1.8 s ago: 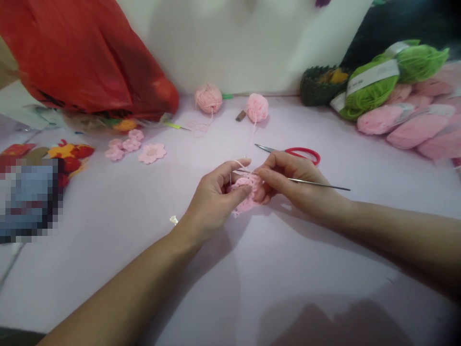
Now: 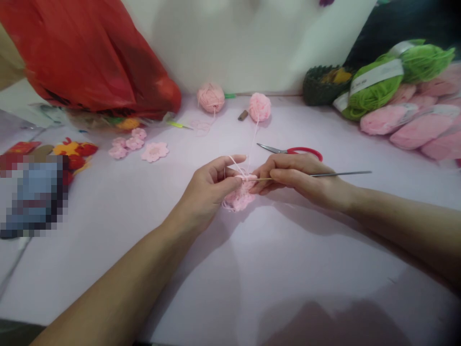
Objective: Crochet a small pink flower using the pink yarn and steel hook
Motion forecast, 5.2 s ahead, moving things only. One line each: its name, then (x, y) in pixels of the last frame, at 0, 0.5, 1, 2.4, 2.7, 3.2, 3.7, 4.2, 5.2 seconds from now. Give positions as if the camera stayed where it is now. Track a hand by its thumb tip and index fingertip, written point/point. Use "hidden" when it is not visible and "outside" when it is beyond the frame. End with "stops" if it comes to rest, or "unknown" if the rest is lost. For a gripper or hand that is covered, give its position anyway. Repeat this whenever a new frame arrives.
pink crochet flower in progress: (241, 193) (243, 189) (250, 194) (237, 193) (241, 193) (245, 198) (244, 196) (245, 195) (225, 188)
steel crochet hook: (303, 176) (302, 193) (282, 201) (299, 202) (303, 202) (290, 202) (281, 198) (279, 197) (293, 201)
left hand: (248, 181)/(247, 159) (250, 177)/(244, 158) (259, 176)/(256, 164) (248, 174)/(254, 157) (251, 173)/(257, 166) (258, 181)/(255, 158) (261, 175)/(255, 154) (259, 174)/(252, 155) (238, 174)/(246, 155)
right hand: (268, 173)/(259, 185) (269, 180)/(258, 188) (262, 184)/(262, 188) (268, 194)/(255, 193) (269, 193)/(256, 193) (264, 189)/(262, 191) (261, 183)/(270, 190) (261, 182)/(268, 190) (269, 191)/(271, 197)

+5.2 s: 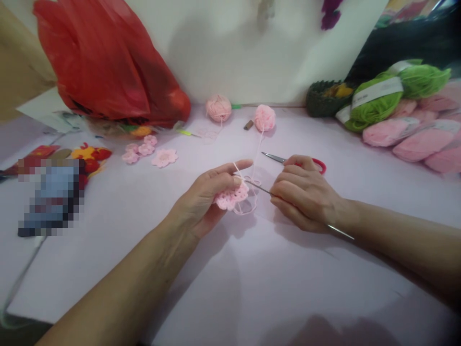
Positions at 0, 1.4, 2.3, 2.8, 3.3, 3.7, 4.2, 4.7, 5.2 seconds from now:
pink crochet flower in progress: (233, 194) (253, 185) outside (456, 74) (424, 121) (278, 215) (282, 205) (264, 228) (251, 202)
steel crochet hook: (298, 209) (304, 180) hidden outside (361, 167) (319, 196) (323, 192) (306, 219) (304, 203)
left hand: (245, 182)/(253, 163) (257, 183)/(259, 167) (211, 157)/(215, 154) (154, 135)/(163, 145) (174, 143)/(170, 132) (235, 156)/(274, 166) (191, 141)/(234, 143) (185, 141)/(246, 136) (253, 180)/(253, 166)
right hand: (274, 199)/(276, 205) (280, 170)/(260, 173) unknown

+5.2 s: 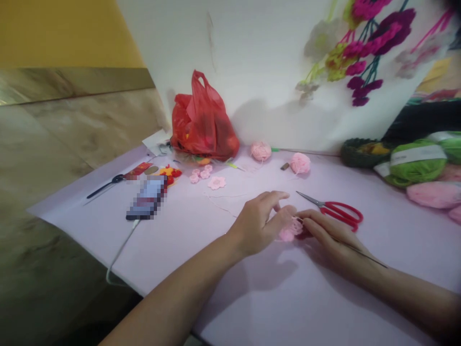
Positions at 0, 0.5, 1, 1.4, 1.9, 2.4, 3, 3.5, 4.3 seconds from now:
pink crochet flower in progress: (290, 229) (299, 226) (289, 227) (286, 224) (313, 231) (306, 244) (306, 243) (297, 240) (296, 229)
steel crochet hook: (339, 240) (341, 235) (332, 239) (336, 235) (355, 224) (346, 234) (347, 237) (339, 242) (340, 237)
left hand: (296, 211)/(294, 201) (291, 206)/(294, 213) (308, 223)/(288, 191) (303, 220)/(288, 188) (234, 166)/(241, 174) (271, 184)/(284, 185) (243, 168)/(282, 175) (294, 210)/(295, 200) (309, 224)/(301, 201)
right hand: (303, 221)/(290, 222) (312, 214)/(297, 213) (310, 225)/(295, 219) (313, 220)/(297, 220) (329, 210)/(312, 212) (318, 218)/(301, 222) (314, 220)/(299, 227) (305, 222)/(294, 230) (314, 219)/(296, 216)

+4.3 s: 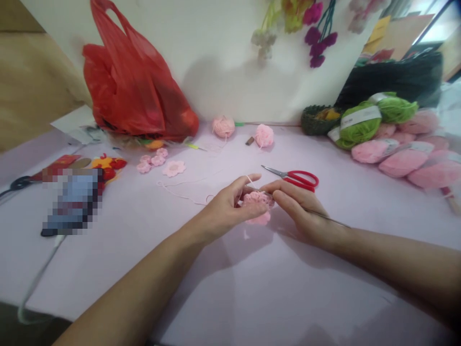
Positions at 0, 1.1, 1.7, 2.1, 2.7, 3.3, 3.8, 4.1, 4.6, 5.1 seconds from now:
pink crochet flower in progress: (258, 208) (256, 216) (251, 209) (254, 212) (253, 212) (243, 207) (240, 205) (238, 199) (241, 203) (252, 212)
steel crochet hook: (298, 208) (296, 209) (297, 200) (297, 201) (295, 202) (300, 197) (305, 206) (305, 216) (294, 229) (289, 221)
left hand: (269, 201)/(263, 177) (268, 203)/(268, 181) (264, 201)/(263, 178) (262, 198)/(262, 179) (262, 199)/(261, 177) (256, 197)/(260, 181) (251, 202)/(258, 185) (248, 199)/(253, 184) (252, 199)/(256, 183) (264, 198)/(262, 182)
right hand: (274, 194)/(256, 194) (274, 202)/(260, 199) (275, 193)/(257, 193) (275, 194)/(257, 193) (272, 195)/(256, 196) (275, 193)/(258, 203) (274, 205)/(257, 209) (273, 208)/(253, 206) (265, 212)/(255, 210) (267, 203)/(274, 211)

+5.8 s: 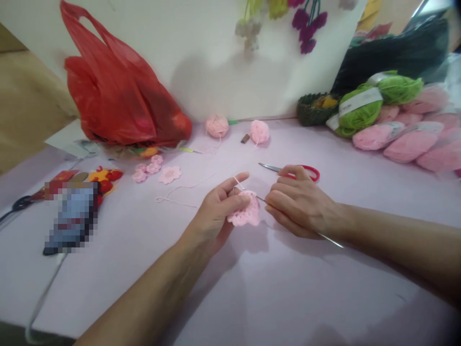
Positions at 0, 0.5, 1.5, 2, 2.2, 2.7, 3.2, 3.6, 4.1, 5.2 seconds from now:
pink crochet flower in progress: (244, 209) (246, 211) (247, 215) (245, 218) (247, 217) (249, 211) (237, 207) (231, 208) (248, 217) (235, 208)
steel crochet hook: (295, 219) (304, 216) (296, 219) (297, 218) (290, 223) (285, 217) (290, 218) (290, 219) (295, 212) (293, 215)
left hand: (254, 197)/(247, 175) (254, 201)/(255, 176) (263, 202)/(260, 180) (261, 202)/(262, 181) (263, 202)/(260, 182) (260, 195)/(258, 174) (249, 193)/(250, 172) (243, 195)/(247, 175) (258, 202)/(259, 180) (246, 195)/(247, 174)

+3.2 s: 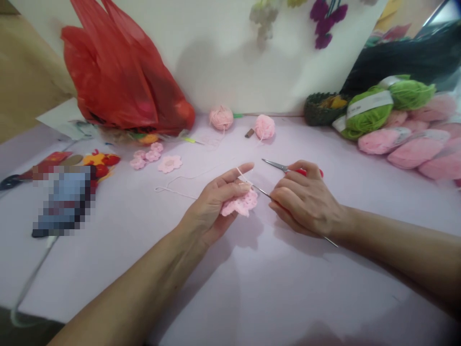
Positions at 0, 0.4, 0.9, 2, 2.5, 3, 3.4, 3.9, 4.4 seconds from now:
pink crochet flower in progress: (241, 200) (234, 200) (250, 211) (238, 201) (251, 210) (254, 217) (251, 211) (255, 210) (256, 213)
steel crochet hook: (294, 214) (294, 215) (300, 208) (297, 212) (296, 208) (300, 208) (305, 201) (303, 197) (301, 199)
left hand: (254, 187)/(255, 165) (247, 188)/(252, 169) (263, 196)/(264, 175) (251, 188)/(251, 168) (264, 197)/(258, 169) (272, 203)/(262, 171) (266, 198)/(258, 167) (260, 190)/(262, 171) (260, 196)/(261, 172)
right hand: (270, 200)/(277, 205) (273, 205)/(277, 211) (278, 199)/(277, 210) (275, 200)/(276, 207) (275, 198)/(274, 207) (276, 202)/(268, 202) (275, 194)/(258, 194) (277, 188)/(261, 192) (274, 192)/(260, 194)

